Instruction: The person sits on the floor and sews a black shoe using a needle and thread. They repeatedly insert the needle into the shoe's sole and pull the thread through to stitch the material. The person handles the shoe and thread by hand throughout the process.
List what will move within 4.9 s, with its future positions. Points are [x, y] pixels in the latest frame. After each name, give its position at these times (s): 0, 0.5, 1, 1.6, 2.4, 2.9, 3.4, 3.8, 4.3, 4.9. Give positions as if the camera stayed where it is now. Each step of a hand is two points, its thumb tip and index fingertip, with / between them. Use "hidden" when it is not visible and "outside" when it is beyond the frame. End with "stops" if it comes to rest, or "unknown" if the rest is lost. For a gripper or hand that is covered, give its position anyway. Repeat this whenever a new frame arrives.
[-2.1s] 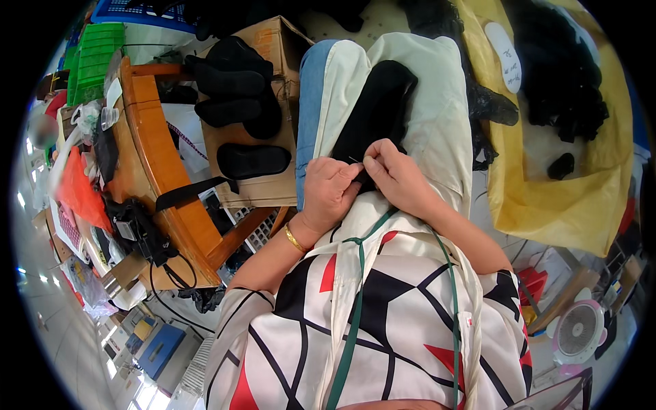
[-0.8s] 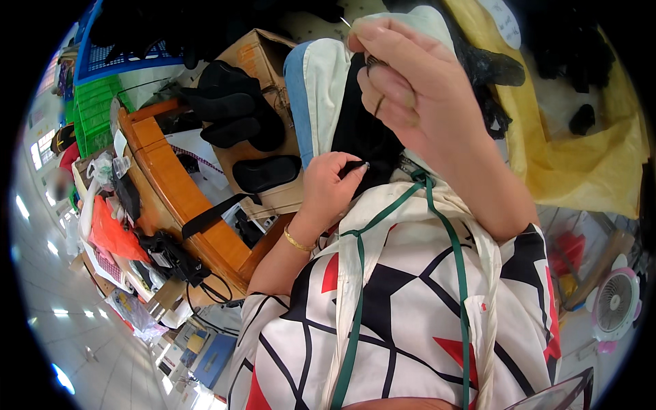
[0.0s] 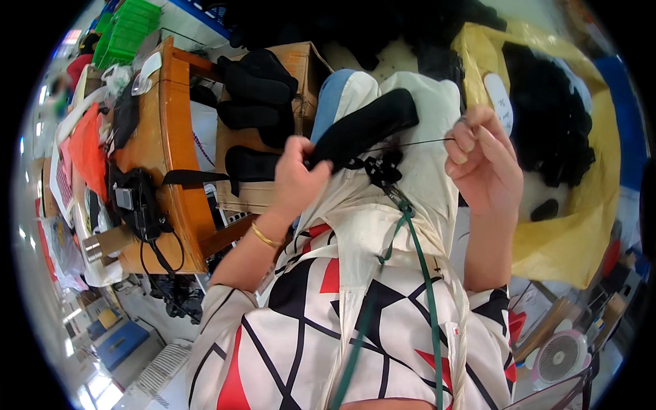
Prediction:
black fabric shoe: [363, 127] [347, 139] [346, 134] [346, 138] [348, 140] [346, 137] [346, 140] [342, 142] stops
sewing needle with black thread: [460, 121] hidden hidden hidden [361, 118] [360, 127] [358, 138] [339, 122] [334, 122] [331, 121]
left hand: [327, 162]/[311, 152] [332, 84]/[323, 78] [342, 128]/[331, 120] [336, 119]/[330, 108] [342, 127]/[337, 105] [345, 126]/[329, 105] [345, 112]/[326, 113] [328, 114]/[323, 122] stops
right hand: [484, 129]/[470, 114] [502, 125]/[494, 127] [363, 121]/[367, 101] [360, 137]/[370, 132] [381, 96]/[375, 116] [347, 168]/[349, 156] [364, 142]/[362, 139] [346, 131]/[346, 132] [345, 130]/[344, 128] [344, 136]/[346, 131]

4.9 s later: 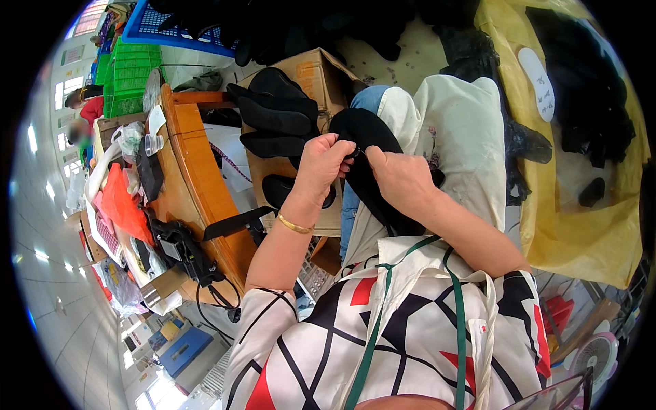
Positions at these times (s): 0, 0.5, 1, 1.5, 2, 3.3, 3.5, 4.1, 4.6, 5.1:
black fabric shoe: [373, 172] [373, 171] [376, 173] [378, 178] [385, 170] [385, 186] [383, 185] [402, 230] [416, 236] [416, 236]
sewing needle with black thread: [360, 151] [362, 150] [365, 139] [360, 140] [453, 97] [362, 123] [377, 138] [424, 191] [449, 224] [447, 220]
left hand: [352, 143]/[348, 151] [353, 141]/[349, 151] [361, 139]/[361, 147] [362, 136]/[365, 148] [356, 137]/[361, 148] [370, 151]/[366, 136] [378, 145]/[374, 135] [424, 199]/[436, 192] [442, 212]/[436, 215] [427, 210]/[422, 212]
right hand: [377, 165]/[379, 160] [380, 163]/[379, 157] [372, 142]/[375, 138] [368, 140]/[370, 137] [457, 89]/[457, 100] [383, 113]/[379, 141] [378, 126]/[375, 154] [445, 228]/[443, 235] [452, 258]/[449, 257] [460, 227]/[458, 223]

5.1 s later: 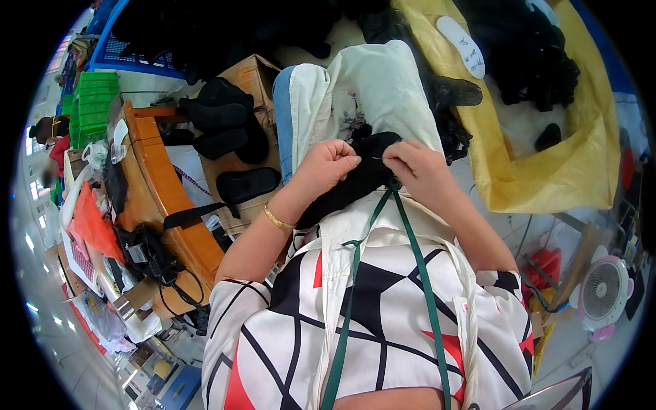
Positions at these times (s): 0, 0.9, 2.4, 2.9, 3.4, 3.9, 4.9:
sewing needle with black thread: [376, 159] [396, 128] hidden [365, 154] [416, 123] [418, 120] hidden
left hand: [358, 158]/[354, 162] [350, 151]/[350, 157] [356, 152]/[354, 159] [359, 154]/[358, 157] [356, 165]/[354, 166] [367, 153]/[364, 151] [369, 145]/[364, 144]
right hand: [392, 163]/[388, 159] [397, 133]/[400, 134] [380, 177]/[377, 173] [370, 158]/[368, 152] [417, 118]/[417, 123] [414, 125]/[415, 128] [401, 155]/[399, 150]

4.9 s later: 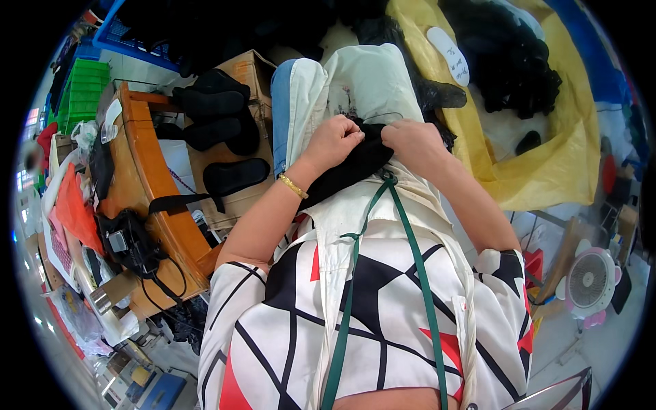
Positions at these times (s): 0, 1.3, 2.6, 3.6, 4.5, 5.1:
black fabric shoe: [348, 168] [348, 168] [350, 161] [331, 142] [508, 64] hidden
metal thread snips: hidden [373, 147] hidden hidden [367, 168] [367, 168]
left hand: [361, 136]/[356, 136] [361, 138]/[358, 142] [351, 154]/[348, 157] [358, 159]/[342, 158] [329, 129]/[328, 128] [345, 135]/[344, 130]
right hand: [392, 146]/[390, 141] [374, 150]/[384, 149] [411, 153]/[411, 149] [368, 145]/[381, 146] [491, 79]/[473, 72] [402, 116]/[394, 119]

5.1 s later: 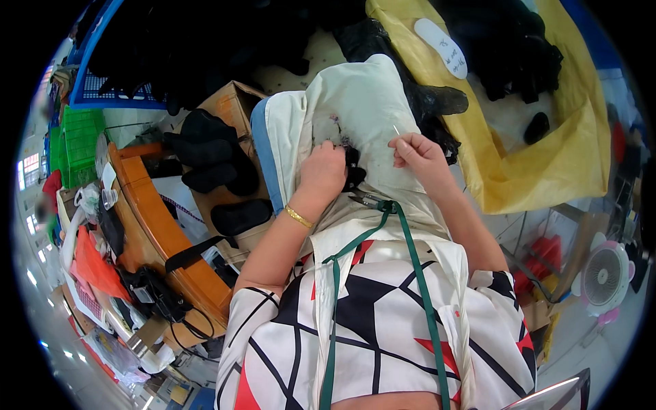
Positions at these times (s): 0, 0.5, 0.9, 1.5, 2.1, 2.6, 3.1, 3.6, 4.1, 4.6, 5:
sewing needle with black thread: [397, 131] [360, 170] hidden hidden hidden hidden hidden hidden hidden hidden hidden
metal thread snips: [366, 201] [366, 201] [366, 201] [366, 201] [372, 199] [361, 187] [352, 196] [350, 197] [357, 174] [347, 167] [352, 167]
small black bow with rhinestone: hidden [330, 162] [340, 173] [317, 199] [298, 199] [320, 204] [329, 207] [328, 208] [325, 189] [328, 182] [325, 177]
left hand: [342, 165]/[339, 160] [327, 163]/[319, 163] [337, 183]/[332, 171] [315, 208]/[309, 195] [298, 204]/[288, 199] [317, 209]/[314, 203] [324, 209]/[323, 202] [326, 208]/[322, 200] [324, 197]/[321, 188] [315, 171]/[324, 175] [323, 184]/[321, 175]
right hand: [398, 142]/[390, 146] [363, 179]/[362, 170] [354, 182]/[348, 167] [330, 206]/[330, 192] [366, 215]/[386, 203] [367, 201]/[367, 189] [357, 212]/[362, 196] [354, 212]/[362, 198] [362, 185]/[367, 172] [336, 171]/[342, 183] [342, 179]/[345, 167]

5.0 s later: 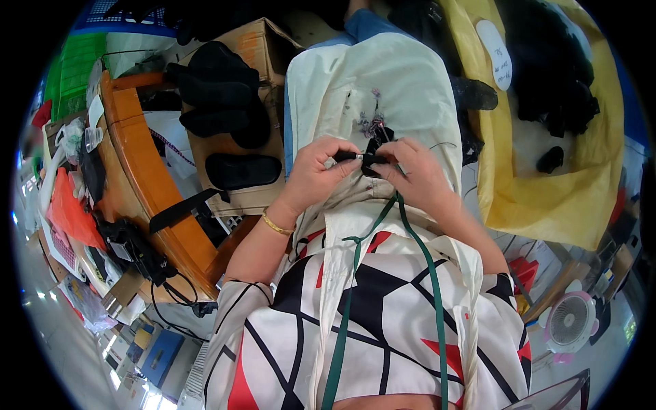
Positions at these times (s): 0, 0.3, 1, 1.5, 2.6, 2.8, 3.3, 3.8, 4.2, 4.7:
sewing needle with black thread: hidden hidden [371, 178] [370, 181] [368, 177] [376, 170] [403, 149] hidden hidden hidden
small black bow with rhinestone: [360, 158] [359, 168] [361, 182] [363, 188] [366, 186] [360, 185] [356, 173] [362, 155] [363, 138] [375, 137]
black fabric shoe: [211, 90] [211, 90] [211, 90] [211, 90] [211, 90] [211, 90] [211, 90] [211, 90] [211, 90] [188, 95]
left hand: [355, 165]/[356, 155] [357, 173]/[358, 160] [357, 185]/[362, 173] [363, 193]/[364, 181] [364, 194]/[363, 181] [363, 192]/[363, 181] [357, 181]/[354, 172] [360, 165]/[356, 153] [237, 66]/[190, 85] [205, 109]/[196, 93]
right hand: [379, 166]/[385, 154] [398, 155]/[393, 145] [394, 183]/[383, 178] [382, 187]/[376, 184] [375, 179]/[368, 167] [373, 186]/[376, 181] [412, 149]/[408, 157] [377, 164]/[377, 148] [373, 157]/[376, 149] [387, 155]/[390, 147]

